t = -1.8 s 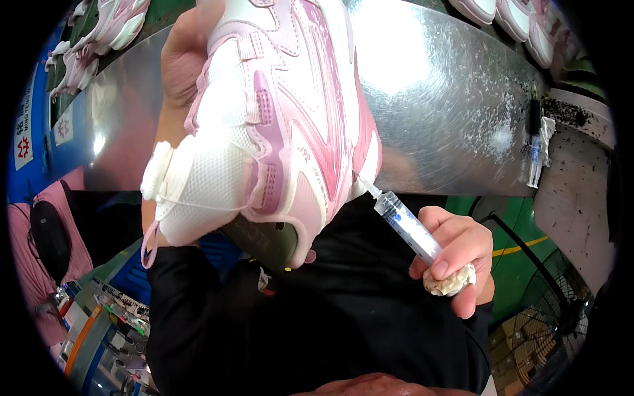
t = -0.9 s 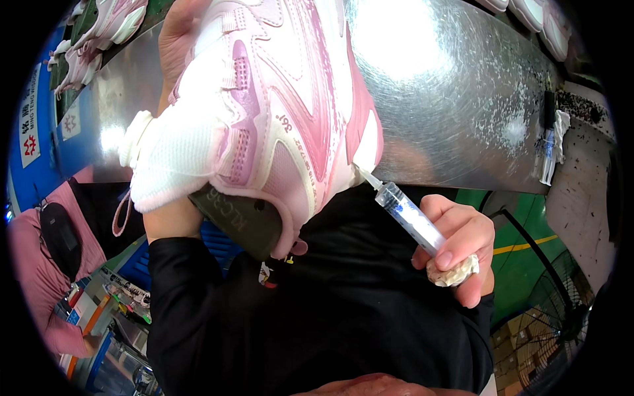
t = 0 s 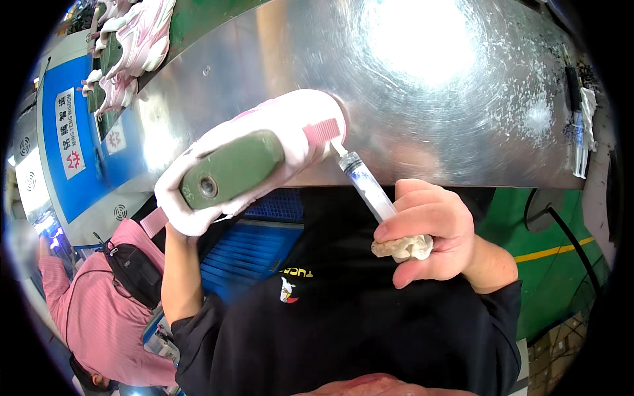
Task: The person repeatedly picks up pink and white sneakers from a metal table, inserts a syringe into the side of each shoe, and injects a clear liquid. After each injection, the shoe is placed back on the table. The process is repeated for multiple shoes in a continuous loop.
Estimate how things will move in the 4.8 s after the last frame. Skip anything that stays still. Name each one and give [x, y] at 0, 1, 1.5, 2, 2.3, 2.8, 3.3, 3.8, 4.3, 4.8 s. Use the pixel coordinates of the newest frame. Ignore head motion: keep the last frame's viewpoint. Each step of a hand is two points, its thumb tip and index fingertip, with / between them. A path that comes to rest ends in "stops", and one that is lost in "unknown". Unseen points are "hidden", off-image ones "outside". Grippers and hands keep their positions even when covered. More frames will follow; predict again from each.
pink and white sneaker: [253, 156] [277, 169] [298, 163] [316, 154] [314, 151] [290, 122] [283, 123] [289, 28] hidden hidden
pink and white sneaker: [141, 40] [141, 40] [141, 40] [141, 40] [141, 40] [141, 40] [141, 40] [141, 40] [141, 40] [156, 17]
clear syringe with padded plunger: [374, 196] [375, 265] [424, 315] [455, 317] [468, 315] [446, 276] [475, 284] [495, 105] [502, 107] [501, 109]
left hand: [225, 198]/[200, 150] [309, 260]/[341, 197] [341, 248]/[382, 212] [387, 223]/[422, 204] [393, 212]/[426, 191] [392, 185]/[441, 162] [372, 202]/[417, 171] [240, 128]/[258, 78] outside [171, 22]/[134, 27]
right hand: [389, 286]/[381, 240] [389, 364]/[372, 312] outside/[401, 366] outside/[423, 365] [409, 389]/[431, 357] [397, 308]/[408, 305] [415, 308]/[433, 308] [462, 166]/[480, 125] [471, 166]/[489, 123] [469, 163]/[490, 121]

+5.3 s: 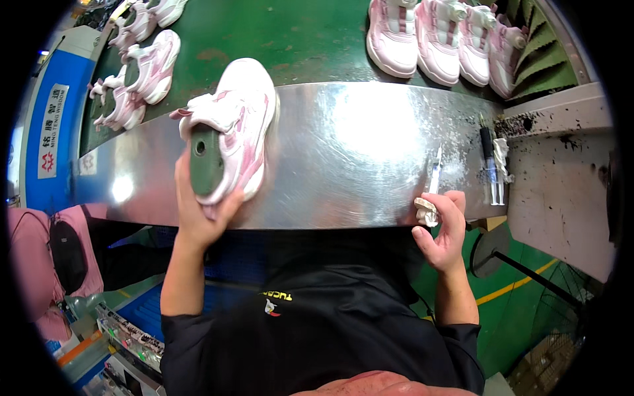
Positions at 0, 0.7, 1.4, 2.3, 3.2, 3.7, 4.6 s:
pink and white sneaker: [232, 134] [208, 178] [218, 182] [212, 174] [216, 150] [248, 159] [259, 164]
clear syringe with padded plunger: [433, 186] [438, 210] [348, 191] [333, 171] [355, 208] [362, 228] [369, 238]
left hand: [234, 190]/[190, 144] [246, 90]/[257, 61] [232, 179]/[247, 95] [227, 171]/[239, 88] [209, 120]/[230, 89] [212, 104]/[233, 94] [220, 95]/[242, 91]
right hand: [415, 230]/[426, 197] [445, 281]/[442, 221] [484, 322]/[372, 249] [434, 306]/[350, 218] [413, 281]/[370, 238] [411, 296]/[377, 253] [419, 298]/[385, 261]

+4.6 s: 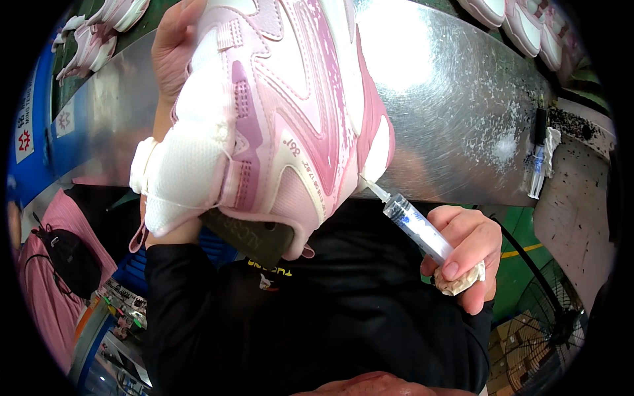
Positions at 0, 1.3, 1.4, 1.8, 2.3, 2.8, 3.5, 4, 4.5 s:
pink and white sneaker: [272, 124] [248, 129] [225, 131] [236, 147] [251, 151] [277, 160] [317, 156] [316, 116] [303, 118]
clear syringe with padded plunger: [422, 232] [386, 199] [378, 191] [364, 192] [357, 226] [409, 305] [443, 304] [435, 282] [474, 297]
left hand: outside [186, 159]/[160, 91] [172, 162]/[149, 119] [194, 231]/[205, 184] [258, 257]/[281, 191] [307, 251]/[348, 208] [380, 221]/[412, 203] [406, 197]/[441, 182] [390, 211]/[429, 187]
right hand: [470, 323]/[443, 274] [401, 289]/[397, 246] [390, 283]/[388, 240] [370, 280]/[370, 241] [365, 317]/[364, 280] [408, 387]/[406, 352] [401, 370]/[419, 343] [389, 314]/[405, 309] [407, 331]/[439, 326]

